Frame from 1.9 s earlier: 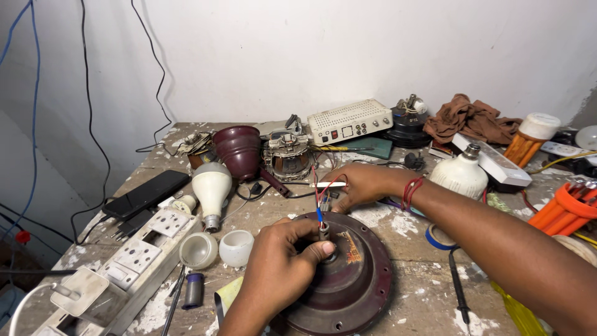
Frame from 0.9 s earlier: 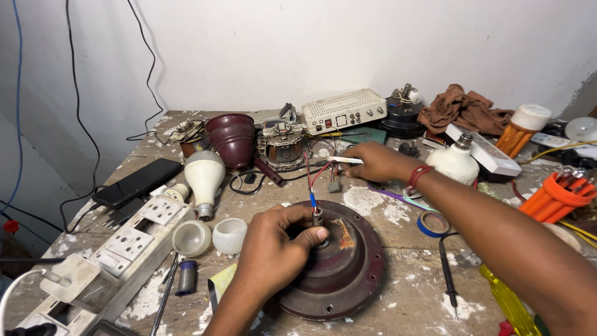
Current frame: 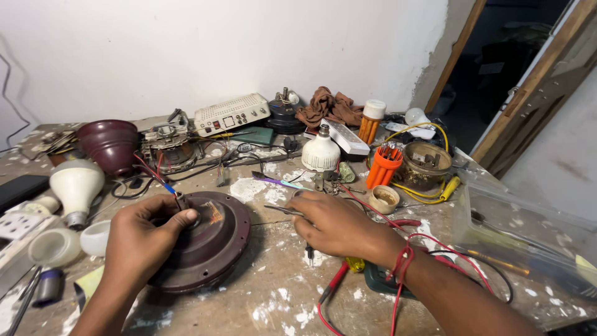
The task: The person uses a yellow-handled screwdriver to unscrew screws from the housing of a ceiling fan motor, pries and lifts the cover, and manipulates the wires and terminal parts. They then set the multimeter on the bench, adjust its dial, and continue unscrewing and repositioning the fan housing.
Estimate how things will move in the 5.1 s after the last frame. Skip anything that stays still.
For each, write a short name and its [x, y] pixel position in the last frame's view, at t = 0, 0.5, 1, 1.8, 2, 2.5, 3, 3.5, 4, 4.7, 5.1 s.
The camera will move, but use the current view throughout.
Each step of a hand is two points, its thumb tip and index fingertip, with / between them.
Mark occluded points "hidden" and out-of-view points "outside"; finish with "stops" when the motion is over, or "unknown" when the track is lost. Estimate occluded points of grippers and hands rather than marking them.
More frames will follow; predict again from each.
metal tweezers: [285, 210] [364, 170] [394, 167] [376, 179] [374, 182] [358, 165] [354, 169] [372, 165] [392, 163] [372, 173] [295, 187]
small metal screw: hidden hidden hidden hidden hidden hidden hidden hidden [348, 187] [318, 204] [245, 215]
left hand: [192, 215]/[184, 211] [199, 208]/[189, 198] [203, 199]/[188, 189] [329, 207]/[320, 188] [324, 211]/[314, 189] [329, 207]/[314, 188] [329, 207]/[315, 188] [332, 198]/[320, 183] [346, 191]/[344, 174] [311, 202]/[316, 192] [238, 218]/[242, 208]
right hand: [296, 221]/[291, 207] [354, 176]/[354, 162] [387, 171]/[384, 162] [368, 185]/[366, 177] [369, 187]/[367, 182] [352, 172]/[355, 167] [348, 177]/[353, 174] [368, 164]/[369, 161] [395, 157]/[392, 157] [374, 160]/[368, 163] [303, 179]/[300, 176]

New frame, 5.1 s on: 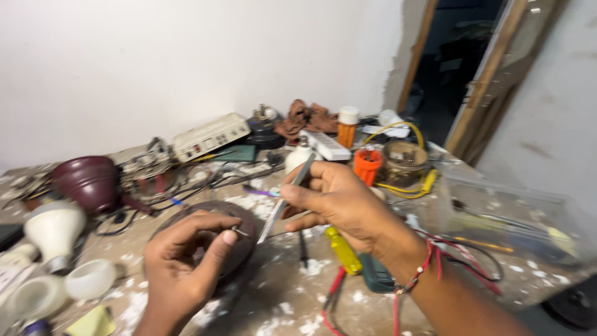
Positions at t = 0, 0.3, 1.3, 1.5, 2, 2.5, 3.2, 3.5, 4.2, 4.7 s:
metal tweezers: [286, 198] [280, 201] [281, 230] stops
green digital multimeter with leads: [377, 273] [377, 273] [377, 273] [377, 273] [377, 273] [377, 273] [377, 273] [377, 273] [377, 273] [399, 268]
small metal screw: [241, 232] [236, 239] [219, 261] [225, 260] [222, 269] [223, 267] [262, 277] stops
black test probe: [303, 249] [303, 249] [303, 249] [308, 243] [321, 228] [333, 214] [384, 232] [372, 229] stops
left hand: [234, 236]/[237, 226] [220, 269]/[222, 262] [209, 261]/[212, 263] [214, 261]/[217, 262] [212, 269]/[214, 270] [213, 266]/[217, 268] [253, 286]/[256, 272] [267, 294]/[261, 288] [332, 277]/[327, 244] [393, 300]/[371, 230]
right hand: [292, 189]/[289, 188] [273, 208]/[277, 193] [286, 192]/[291, 184] [255, 216]/[253, 211] [267, 247]/[280, 236] [339, 220]/[347, 199] [407, 238]/[406, 223] [414, 265]/[413, 250] [410, 257]/[398, 238] [409, 262]/[401, 246]

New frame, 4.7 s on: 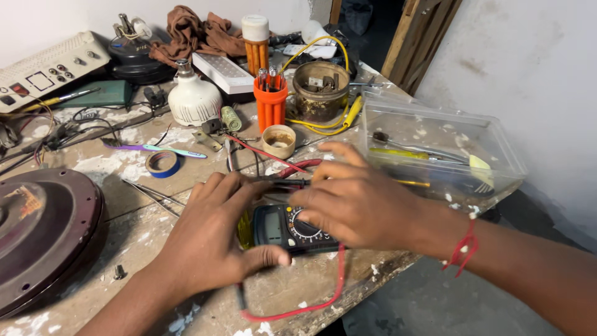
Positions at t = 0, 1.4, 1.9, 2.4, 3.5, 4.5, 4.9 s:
green digital multimeter with leads: [298, 227] [298, 221] [287, 225] stops
left hand: [286, 269]/[267, 184] [267, 264]/[258, 194] [263, 270]/[258, 196] [259, 276]/[251, 205] stops
right hand: [304, 222]/[296, 203] [337, 214]/[325, 207] [307, 229]/[298, 220] [294, 237]/[284, 230] [305, 228]/[292, 213] [289, 236]/[291, 224] [297, 223]/[284, 202]

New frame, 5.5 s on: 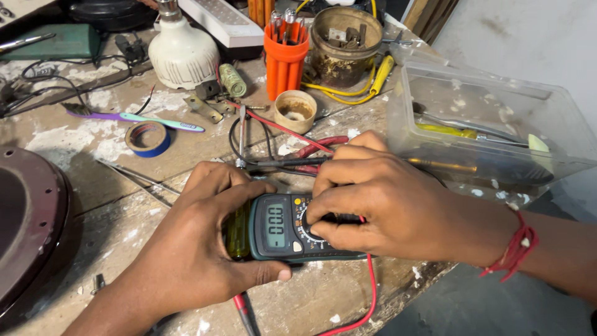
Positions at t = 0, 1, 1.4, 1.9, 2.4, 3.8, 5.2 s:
green digital multimeter with leads: [310, 226] [307, 228] [316, 228] [300, 219] outside outside [286, 32]
black test probe: [289, 162] [289, 162] [289, 162] hidden hidden hidden [269, 168]
left hand: [281, 282]/[268, 191] [275, 277]/[266, 191] [272, 276]/[264, 196] [293, 273]/[264, 163] [271, 204]/[248, 128] [92, 0]/[86, 15] outside
right hand: [321, 240]/[320, 223] [316, 222]/[315, 206] [353, 277]/[333, 193] [309, 266]/[283, 158] outside outside outside/[247, 2]

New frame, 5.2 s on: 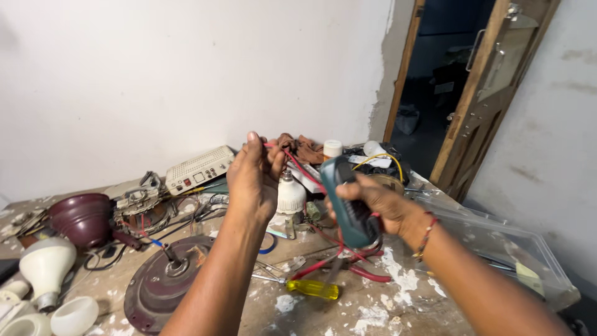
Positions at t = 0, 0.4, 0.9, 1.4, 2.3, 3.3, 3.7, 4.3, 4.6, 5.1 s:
green digital multimeter with leads: [349, 203] [324, 150] [258, 115] [240, 175] [238, 194] stops
yellow-handled screwdriver: [306, 287] [306, 287] [306, 287] [306, 287] [306, 287] [306, 287] [306, 287] [263, 277] [265, 279] [335, 274]
black test probe: [334, 270] [318, 224] hidden hidden hidden hidden hidden hidden hidden hidden
left hand: [250, 135]/[260, 144] [237, 184]/[248, 182] [237, 199]/[242, 198] [229, 204]/[232, 203] [225, 208]/[227, 204] [231, 208]/[232, 202] [233, 204]/[233, 199] [123, 237]/[143, 258] [125, 246]/[131, 249] [147, 252]/[145, 247]
right hand: [343, 191]/[331, 186] [315, 134]/[314, 146] [246, 101]/[253, 102] [222, 168]/[230, 164] [232, 189]/[248, 187] [271, 234]/[282, 222] [265, 242]/[272, 230] [259, 258]/[261, 246] [260, 289]/[262, 273] [267, 272]/[269, 263]

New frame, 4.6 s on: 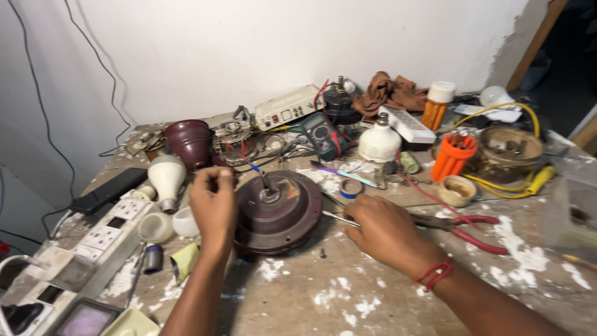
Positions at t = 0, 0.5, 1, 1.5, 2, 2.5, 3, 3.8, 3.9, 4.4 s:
yellow-handled screwdriver: [351, 223] [438, 232] [428, 243] [419, 255] [419, 255] [419, 255] [419, 255] hidden hidden hidden
small metal screw: [323, 253] [323, 253] [323, 253] [323, 253] [319, 229] [308, 227] [306, 224] [286, 227] [289, 231] [293, 242]
left hand: [225, 169]/[230, 172] [243, 177]/[241, 172] [255, 200]/[256, 186] [261, 238]/[254, 237] [302, 242]/[298, 220] [307, 249]/[305, 241] [303, 233]/[306, 228] [259, 210]/[220, 180] [272, 228]/[216, 180] [280, 253]/[231, 194]
right hand: [345, 231]/[348, 216] [355, 216]/[357, 208] [332, 241]/[341, 232] [322, 260]/[319, 242] [329, 235]/[324, 225] [317, 233]/[318, 223] [315, 230]/[315, 214] [296, 232]/[290, 221] [297, 234]/[291, 223] [304, 246]/[297, 237]

